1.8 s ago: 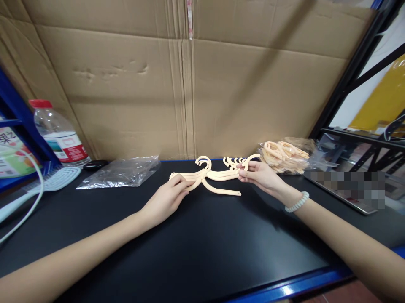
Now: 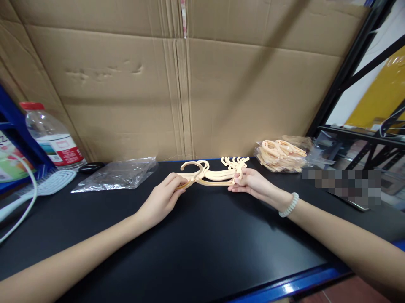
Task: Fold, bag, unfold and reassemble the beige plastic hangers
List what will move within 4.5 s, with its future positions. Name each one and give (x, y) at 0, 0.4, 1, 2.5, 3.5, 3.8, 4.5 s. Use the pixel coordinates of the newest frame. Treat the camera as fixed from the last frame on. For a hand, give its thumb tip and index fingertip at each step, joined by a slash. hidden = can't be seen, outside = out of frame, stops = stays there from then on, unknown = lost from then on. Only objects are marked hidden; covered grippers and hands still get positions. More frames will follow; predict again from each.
beige plastic hanger body: (199, 179) (198, 179) (197, 179) (188, 168) (205, 192) (205, 191) (200, 193)
beige hanger end piece: (239, 171) (241, 169) (243, 168) (249, 162) (258, 181) (261, 187) (258, 192)
left hand: (183, 188)/(188, 188) (183, 188)/(188, 189) (183, 187)/(189, 188) (180, 181)/(184, 174) (191, 201)/(198, 191) (193, 201)/(194, 182) (188, 194)/(190, 191)
right hand: (233, 182)/(237, 178) (234, 183)/(237, 178) (232, 182)/(237, 177) (237, 166)/(235, 164) (230, 186)/(226, 174) (221, 199)/(219, 175) (218, 195)/(214, 177)

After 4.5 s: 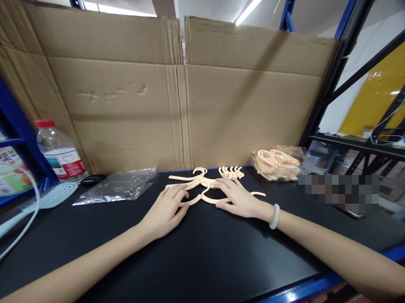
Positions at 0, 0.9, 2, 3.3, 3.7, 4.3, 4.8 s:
beige hanger end piece: (238, 172) (238, 172) (238, 173) (238, 166) (239, 171) (246, 160) (245, 170)
left hand: (187, 204)/(189, 201) (174, 194)/(176, 194) (170, 192)/(173, 189) (174, 192)/(177, 190) (173, 191)/(173, 191) (172, 188)/(176, 189) (176, 193)/(180, 191)
right hand: (216, 205)/(212, 187) (234, 179)/(232, 180) (241, 178)/(237, 177) (245, 163)/(242, 163) (241, 166)/(240, 168) (238, 174)/(240, 169) (236, 177)/(239, 179)

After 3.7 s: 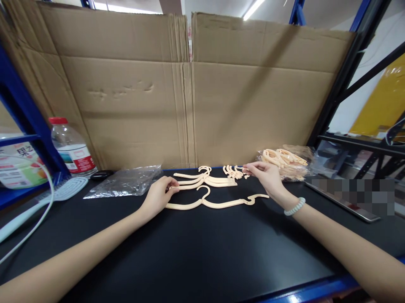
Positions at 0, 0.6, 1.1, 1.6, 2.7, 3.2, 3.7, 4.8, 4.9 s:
beige hanger end piece: (244, 169) (252, 159) (251, 169) (249, 170) (243, 174) stops
right hand: (246, 164)/(245, 167) (244, 172)/(245, 167) (241, 175)/(244, 177) (242, 177)/(244, 177) (238, 181)/(242, 182) stops

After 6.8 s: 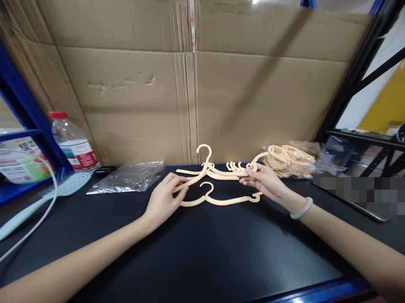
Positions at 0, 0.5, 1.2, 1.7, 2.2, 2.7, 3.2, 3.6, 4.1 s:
beige plastic hanger body: (206, 168) (205, 171) (208, 196) stops
beige hanger end piece: (255, 162) (258, 167) (261, 191) (260, 198) (259, 196) (259, 194) (259, 195) (259, 194) hidden
left hand: (185, 186)/(189, 182) (182, 192)/(184, 190) (174, 211)/(177, 210) (174, 212)/(178, 210) (177, 209)/(180, 209) (177, 207)/(180, 207) (177, 207)/(181, 205) (178, 207)/(183, 204) (182, 207)/(185, 203)
right hand: (244, 169)/(248, 171) (253, 162)/(253, 165) (262, 194)/(261, 191) (263, 201)/(262, 197) (261, 198)/(263, 196) (259, 197)/(262, 195) (260, 197)/(260, 194) (256, 192)/(255, 190) (244, 206)/(240, 195)

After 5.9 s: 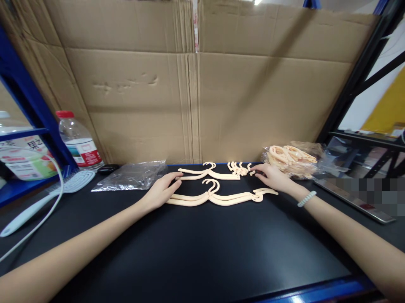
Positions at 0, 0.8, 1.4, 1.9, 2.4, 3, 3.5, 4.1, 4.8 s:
beige plastic hanger body: (209, 173) (208, 174) (207, 174) (207, 175) (207, 175) (207, 174) (208, 173) (206, 170) (218, 173)
beige hanger end piece: (251, 169) (252, 170) (251, 170) (251, 170) (251, 171) (251, 171) (251, 170) (257, 165) (259, 157)
left hand: (181, 180)/(184, 175) (179, 181)/(183, 180) (178, 182)/(180, 181) (178, 183)/(182, 181) (179, 182)/(182, 181) (180, 180)/(182, 180) (180, 180)/(178, 179) (181, 179)/(175, 180) (186, 185)/(177, 186)
right hand: (256, 173)/(249, 172) (253, 176)/(248, 177) (253, 176)/(248, 177) (253, 177)/(248, 177) (253, 177)/(249, 178) (253, 177)/(248, 178) (253, 177)/(249, 178) (258, 164)/(253, 165) (252, 170)/(252, 161)

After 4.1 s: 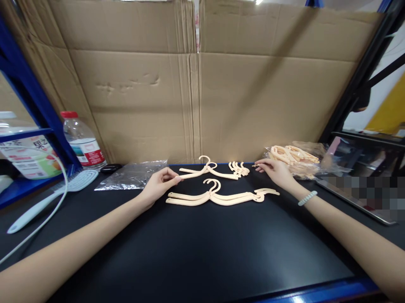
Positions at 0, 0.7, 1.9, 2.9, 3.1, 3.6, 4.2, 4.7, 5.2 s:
beige plastic hanger body: (207, 170) (219, 172) (213, 171) (214, 171) (212, 170) (207, 170) (212, 182) (212, 194) (211, 191)
beige hanger end piece: (258, 165) (261, 157) (256, 170) (259, 168) (259, 168) (256, 168) (266, 174) (262, 191) (261, 190)
left hand: (182, 178)/(176, 180) (187, 185)/(178, 185) (184, 182)/(175, 183) (184, 182)/(175, 184) (184, 181)/(176, 182) (190, 187)/(193, 183) (185, 197)/(185, 202) (173, 210)/(184, 213) (169, 207)/(184, 207)
right hand: (259, 164)/(254, 165) (253, 169)/(253, 161) (248, 177)/(252, 177) (246, 179)/(253, 176) (246, 179)/(254, 176) (243, 176)/(245, 174) (265, 172)/(260, 172) (265, 200)/(265, 197) (262, 197)/(264, 194)

